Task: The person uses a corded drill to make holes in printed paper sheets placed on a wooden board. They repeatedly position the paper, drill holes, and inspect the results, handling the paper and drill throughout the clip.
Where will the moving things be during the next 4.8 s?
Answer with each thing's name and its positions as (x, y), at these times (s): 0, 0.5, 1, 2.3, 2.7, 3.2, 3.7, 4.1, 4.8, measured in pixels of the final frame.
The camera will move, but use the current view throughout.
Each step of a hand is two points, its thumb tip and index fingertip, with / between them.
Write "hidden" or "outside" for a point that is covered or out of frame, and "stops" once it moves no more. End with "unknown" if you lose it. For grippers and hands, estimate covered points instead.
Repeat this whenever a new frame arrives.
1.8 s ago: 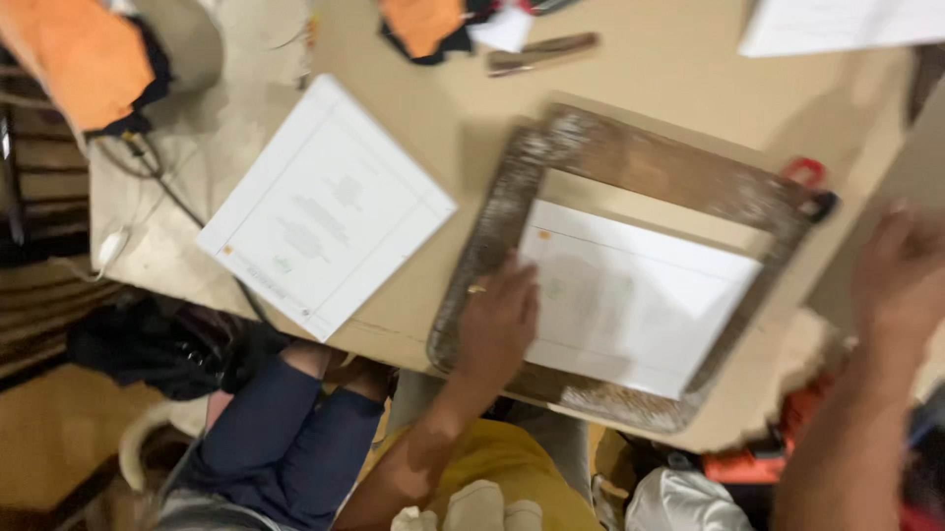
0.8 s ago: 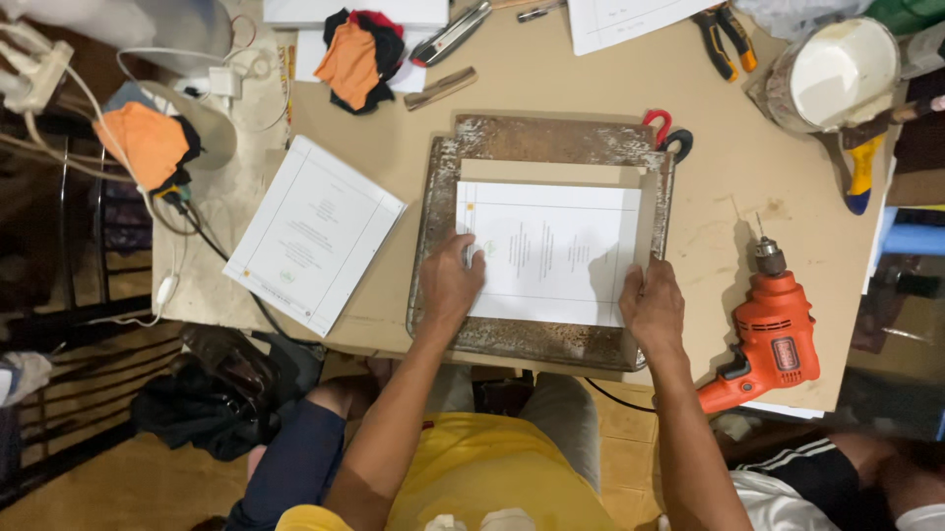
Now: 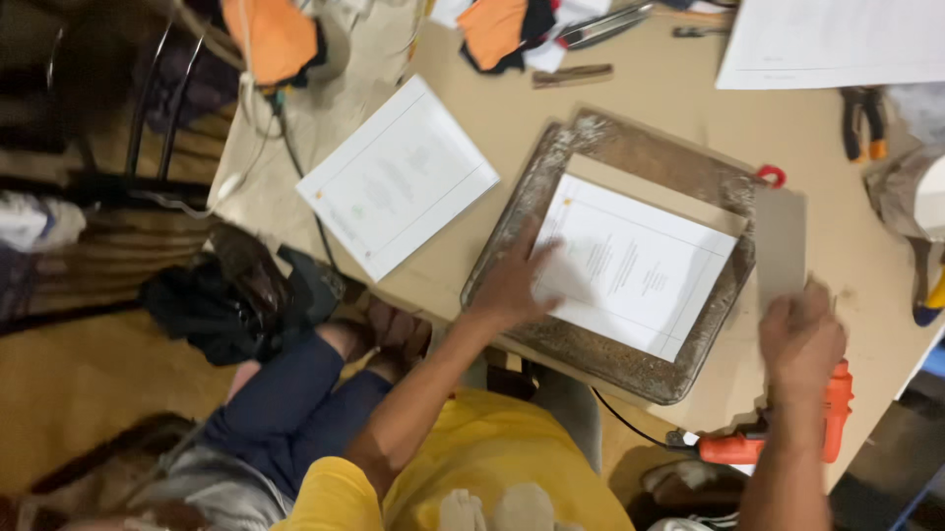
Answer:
beige cardboard strip: (780, 265) (640, 193) (630, 190) (629, 201) (803, 225) (803, 216) stops
left hand: (560, 301)/(559, 242) (540, 313)/(554, 292) (546, 313)/(561, 286) (536, 309)/(554, 277) (548, 229)/(557, 200) (569, 183)/(569, 169) (565, 194)/(569, 163) (566, 192)/(575, 153) (583, 171)/(588, 162)
right hand: (789, 301)/(803, 285) (660, 197)/(644, 192) (630, 203)/(612, 189) (633, 205)/(613, 192) (802, 224)/(811, 211) (741, 248)/(746, 234) (729, 253)/(740, 244) (727, 269)/(734, 262) (736, 267)/(751, 253)

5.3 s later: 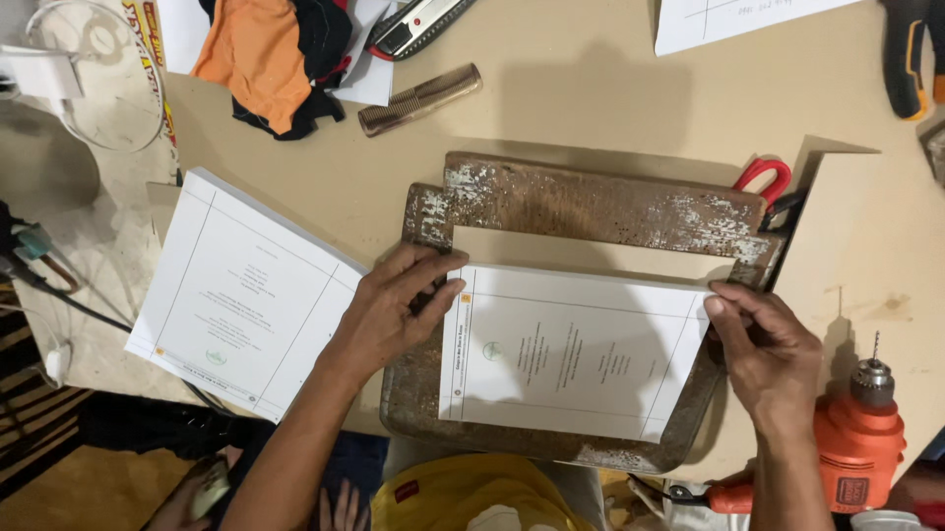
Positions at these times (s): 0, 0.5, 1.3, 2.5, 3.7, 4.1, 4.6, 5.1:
orange corded drill: (856, 457) (856, 457) (856, 457) (856, 457) (856, 457) (864, 460) outside outside
beige cardboard strip: (820, 258) (820, 258) (823, 264) (711, 357) (812, 333) stops
left hand: (457, 287)/(466, 260) (450, 316)/(430, 269) (469, 360)/(464, 343) (475, 367)/(468, 355) (639, 451)/(635, 398) (637, 443)/(635, 392) (644, 443)/(642, 378) (652, 441)/(646, 369)
right hand: (712, 311)/(717, 288) (707, 299)/(713, 282) (748, 325)/(859, 309) (680, 413)/(689, 390) (807, 512)/(815, 471) (844, 524)/(835, 495) outside outside

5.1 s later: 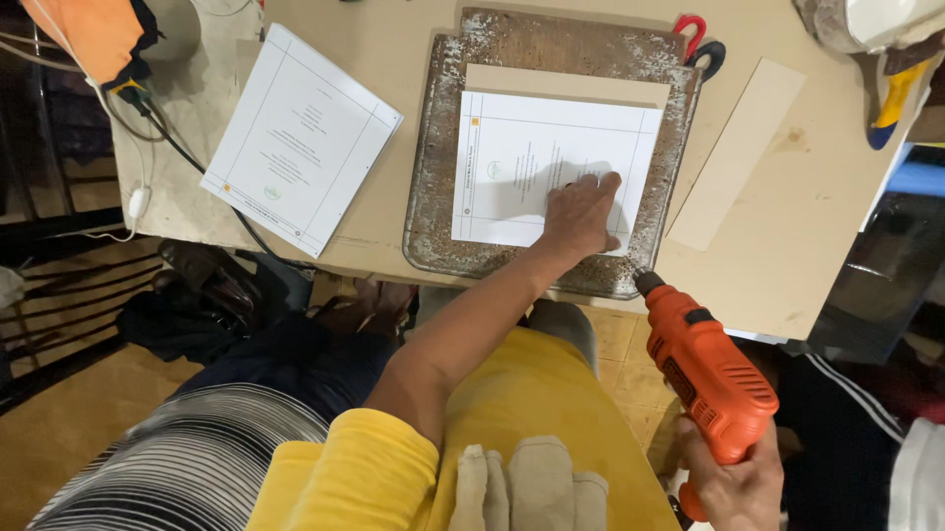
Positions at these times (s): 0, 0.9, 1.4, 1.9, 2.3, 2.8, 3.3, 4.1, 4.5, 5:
orange corded drill: (712, 372) (699, 361) (696, 343) (688, 324) (680, 315) (681, 316) (678, 372) (529, 335) (525, 333) (519, 330)
left hand: (619, 250)/(612, 188) (619, 250)/(611, 187) (616, 248)/(609, 190) (615, 243)/(609, 193) (616, 243)/(609, 192) (618, 241)/(610, 188) (610, 234)/(603, 193) (476, 214)/(474, 179) (463, 235)/(462, 226) (453, 218)/(456, 221)
right hand: (688, 424)/(718, 399) (676, 411)/(709, 391) (680, 394)/(726, 346) (683, 382)/(715, 318) (663, 362)/(701, 312) (673, 368)/(699, 313) (666, 428)/(717, 365) (532, 393)/(574, 350) unknown

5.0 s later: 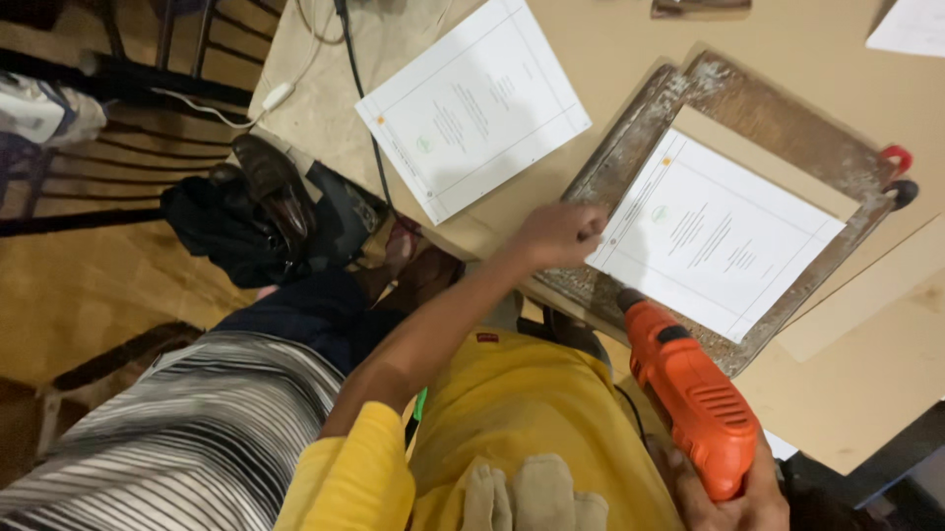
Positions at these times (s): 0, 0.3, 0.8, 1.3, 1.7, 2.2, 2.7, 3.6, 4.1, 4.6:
orange corded drill: (694, 392) (678, 374) (667, 362) (667, 362) (655, 349) (644, 333) (637, 330) (781, 477) (755, 441) (760, 437)
left hand: (594, 240)/(593, 243) (599, 254)/(592, 236) (596, 253)/(601, 237) (587, 249)/(602, 240) (585, 249)/(601, 238) (584, 247)/(599, 237) (585, 250)/(603, 237) (658, 283)/(670, 279) (672, 294)/(681, 277) (672, 298)/(682, 275)
right hand: (668, 446)/(718, 401) (658, 430)/(703, 378) (655, 423)/(704, 366) (656, 421)/(701, 364) (653, 417)/(698, 347) (653, 406)/(685, 327) (647, 400)/(672, 321) (744, 530)/(777, 506) (734, 497)/(786, 465) (741, 494)/(784, 463)

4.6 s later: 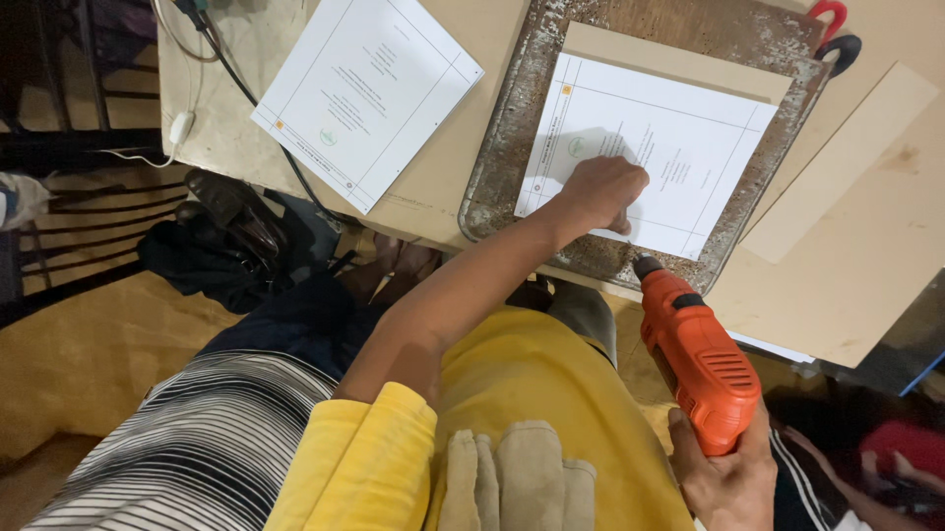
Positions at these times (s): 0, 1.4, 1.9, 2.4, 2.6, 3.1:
orange corded drill: (700, 357) (691, 314) (689, 321) (690, 363) (662, 351) (652, 337)
left hand: (618, 231)/(620, 205) (619, 227)/(624, 208) (619, 222)/(626, 205) (607, 201)/(610, 192) (568, 209)/(573, 187) (570, 213)/(576, 187)
right hand: (681, 418)/(731, 378) (690, 387)/(724, 318) (678, 389)/(717, 330) (668, 428)/(714, 384) (639, 410)/(685, 372) (633, 398)/(682, 354)

